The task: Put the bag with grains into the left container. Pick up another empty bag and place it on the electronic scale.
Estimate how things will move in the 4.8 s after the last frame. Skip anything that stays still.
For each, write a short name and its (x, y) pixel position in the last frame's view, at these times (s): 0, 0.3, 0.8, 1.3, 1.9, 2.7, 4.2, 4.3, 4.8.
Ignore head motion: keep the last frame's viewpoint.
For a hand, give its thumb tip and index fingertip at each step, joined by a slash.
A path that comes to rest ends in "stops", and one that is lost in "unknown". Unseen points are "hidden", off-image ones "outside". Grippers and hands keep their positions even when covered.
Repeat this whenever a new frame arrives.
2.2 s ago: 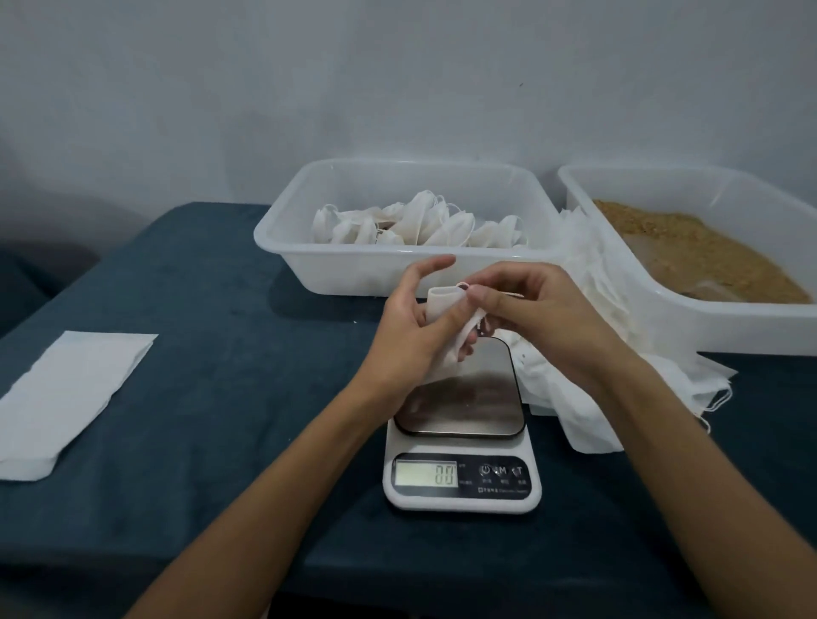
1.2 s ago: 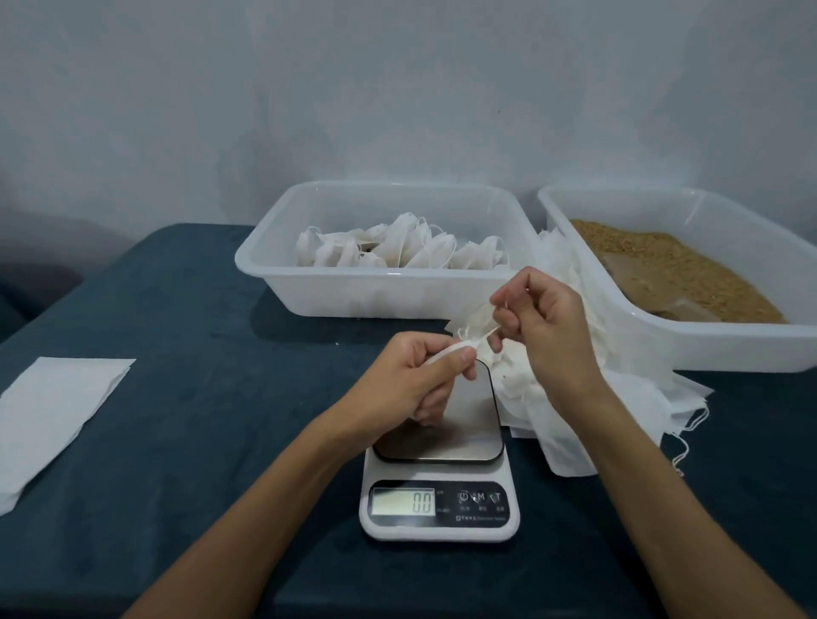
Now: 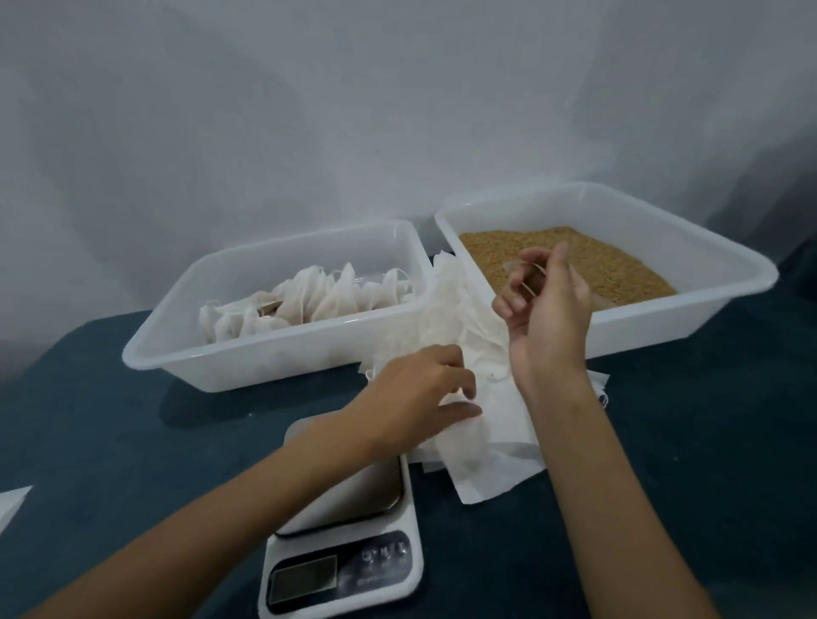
white drawstring bag: (462, 437) (506, 444) (376, 362) (350, 371) (334, 355) (335, 369) (328, 358) stops
left hand: (479, 405)/(470, 391) (510, 422)/(507, 404) (353, 345)/(356, 370) (328, 362)/(337, 380) (348, 359)/(345, 365) (330, 358)/(337, 371) (291, 340)/(323, 354) (294, 343)/(316, 353) (297, 348)/(311, 359)
right hand: (558, 242)/(521, 258) (561, 242)/(522, 259) (384, 304)/(384, 303) (360, 353)/(354, 338) (354, 360)/(355, 359) (363, 368)/(337, 377) (352, 330)/(351, 353) (351, 333)/(358, 363) (347, 331)/(362, 363)

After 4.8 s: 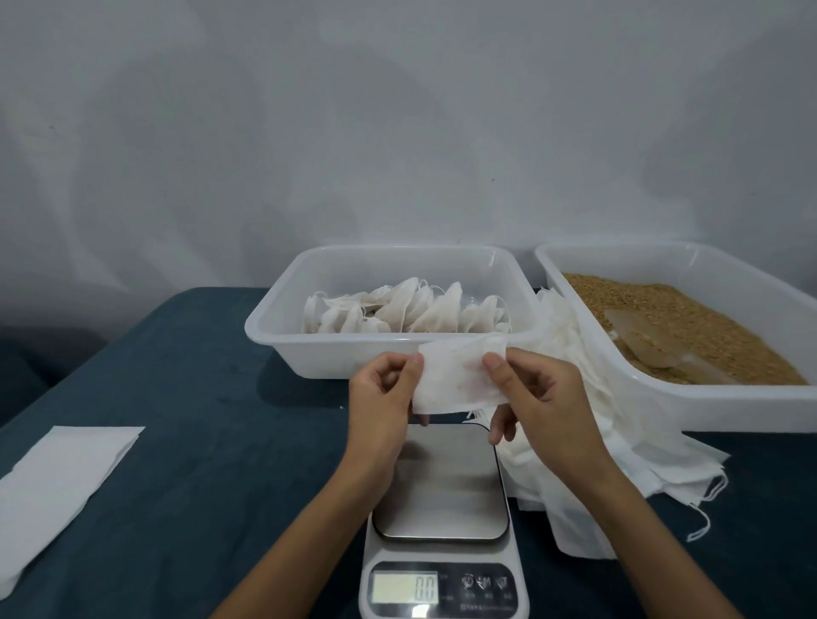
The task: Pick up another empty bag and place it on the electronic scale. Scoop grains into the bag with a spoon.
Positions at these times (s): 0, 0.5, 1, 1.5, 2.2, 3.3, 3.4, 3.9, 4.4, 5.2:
white drawstring bag: (457, 374) (475, 390) (465, 414) (457, 409) (453, 407) (446, 414) (445, 419) (451, 423) (443, 421) (455, 429)
clear plastic scoop: (654, 343) (654, 343) (653, 335) (653, 328) (627, 319) (579, 332) (558, 349) (536, 364) (522, 368) (520, 370)
left hand: (415, 355)/(425, 369) (489, 421)/(461, 346) (504, 429)/(485, 401) (498, 422)/(479, 384) (492, 419)/(477, 381) (493, 429)/(479, 398) (489, 433)/(476, 396) (493, 436)/(474, 409) (488, 431)/(473, 399) (499, 437)/(480, 393)
right hand: (490, 352)/(486, 385) (495, 347)/(501, 379) (596, 286)/(592, 302) (671, 359)/(693, 347) (657, 330)/(659, 313) (633, 339)/(596, 309) (609, 350)/(571, 316) (592, 353)/(545, 319) (586, 344)/(539, 316) (585, 343)/(539, 315)

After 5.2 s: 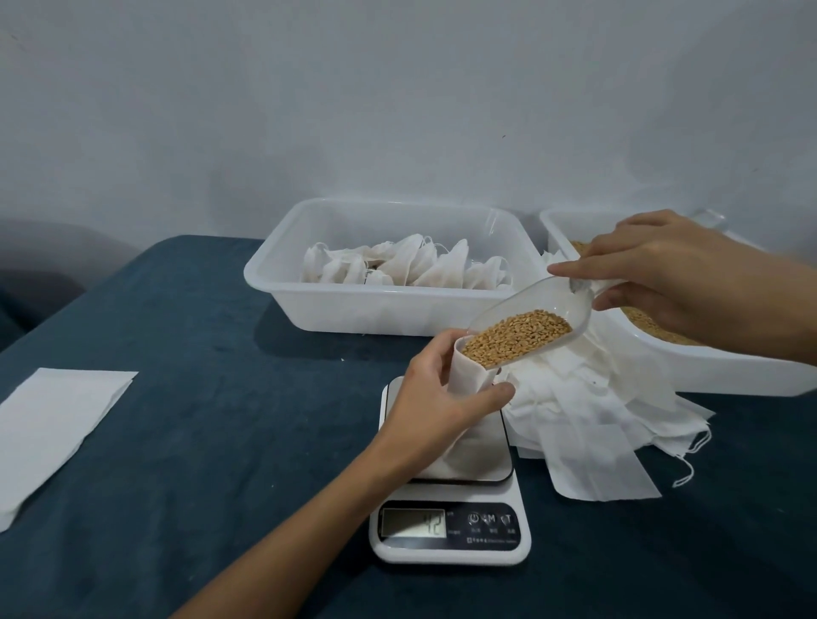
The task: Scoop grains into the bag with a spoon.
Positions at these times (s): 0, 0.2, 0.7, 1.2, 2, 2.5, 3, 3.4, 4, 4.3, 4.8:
white drawstring bag: (467, 378) (468, 380) (463, 382) (462, 391) stops

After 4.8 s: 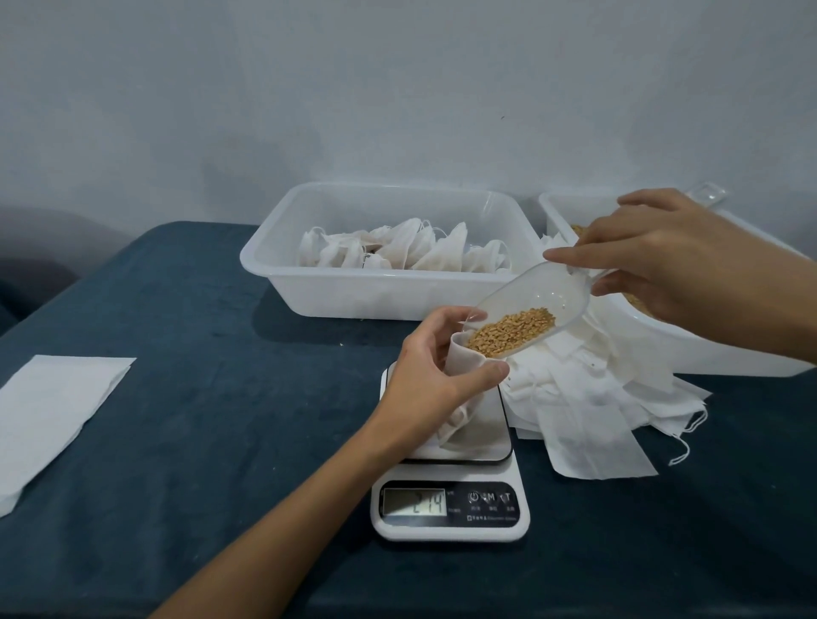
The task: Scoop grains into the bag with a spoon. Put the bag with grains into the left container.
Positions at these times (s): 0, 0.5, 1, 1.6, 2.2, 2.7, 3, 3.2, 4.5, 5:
white drawstring bag: (462, 375) (460, 383) (463, 386) (468, 386) (467, 386) (469, 346) (442, 215) (475, 188) (473, 230) (473, 230)
white drawstring bag: hidden hidden hidden hidden hidden hidden hidden hidden (511, 331) (482, 307)
clear plastic scoop: (530, 310) (530, 315) (615, 253) (646, 299) stops
left hand: (503, 366)/(485, 315) (499, 365)/(480, 316) (500, 361)/(484, 320) (500, 357)/(492, 322) (436, 331)/(466, 321) (470, 332)/(477, 328) (445, 202)/(433, 218) (470, 189)/(466, 193) (499, 325)/(482, 341) (459, 285)/(460, 297)
right hand: (601, 283)/(556, 255) (592, 311)/(553, 282) (661, 274)/(643, 249) (675, 323)/(688, 307) (457, 383)/(475, 361) (512, 308)/(508, 301) (549, 286)/(533, 291) (560, 280)/(539, 287) (625, 255)/(588, 273) (546, 286)/(532, 298)

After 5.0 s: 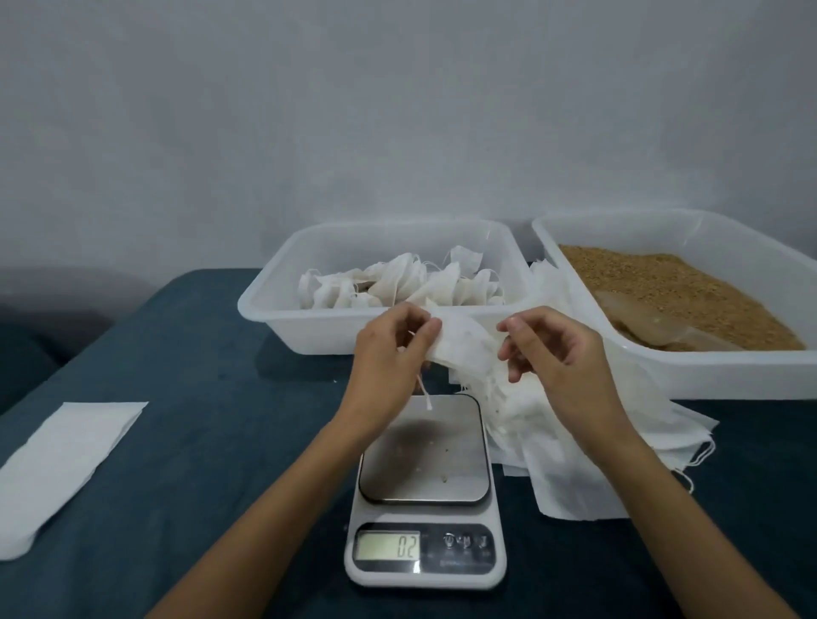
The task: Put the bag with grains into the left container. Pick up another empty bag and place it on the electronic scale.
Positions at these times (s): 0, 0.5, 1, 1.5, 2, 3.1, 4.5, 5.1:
white drawstring bag: (457, 342) (422, 358) (439, 336) (472, 353) (476, 351) (460, 347) (502, 370) (419, 390)
left hand: (433, 322)/(434, 334) (379, 348)/(379, 365) (432, 338)/(428, 345) (468, 371)/(460, 368) (440, 347)/(441, 356) (439, 348)/(447, 358) (540, 367)/(536, 351) (439, 369)/(437, 346)
right hand: (513, 321)/(501, 332) (487, 341)/(476, 351) (446, 384)/(449, 376) (464, 365)/(469, 380) (484, 352)/(498, 347) (498, 333)/(496, 346) (505, 286)/(504, 354) (685, 345)/(702, 327)

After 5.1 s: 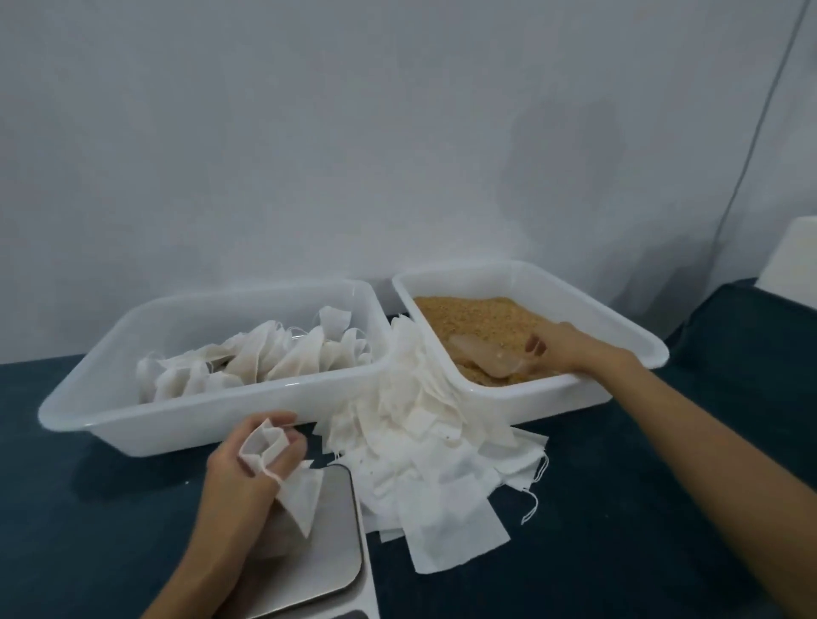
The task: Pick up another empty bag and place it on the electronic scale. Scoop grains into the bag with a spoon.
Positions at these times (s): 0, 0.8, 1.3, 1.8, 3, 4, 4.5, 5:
white drawstring bag: (283, 472) (323, 441) (315, 462) (297, 467) (301, 469) (298, 473) stops
clear plastic scoop: (492, 356) (502, 350) (494, 356) (459, 340) (378, 389) (367, 394) stops
left hand: (304, 444)/(299, 421) (368, 445)/(351, 406) (358, 451)/(348, 413) (342, 453)/(337, 419) (345, 472)/(327, 428) stops
right hand: (520, 374)/(529, 358) (541, 342)/(536, 340) (534, 361)/(532, 352) (498, 357)/(490, 347) (424, 369)/(391, 352) (417, 361)/(380, 343) stops

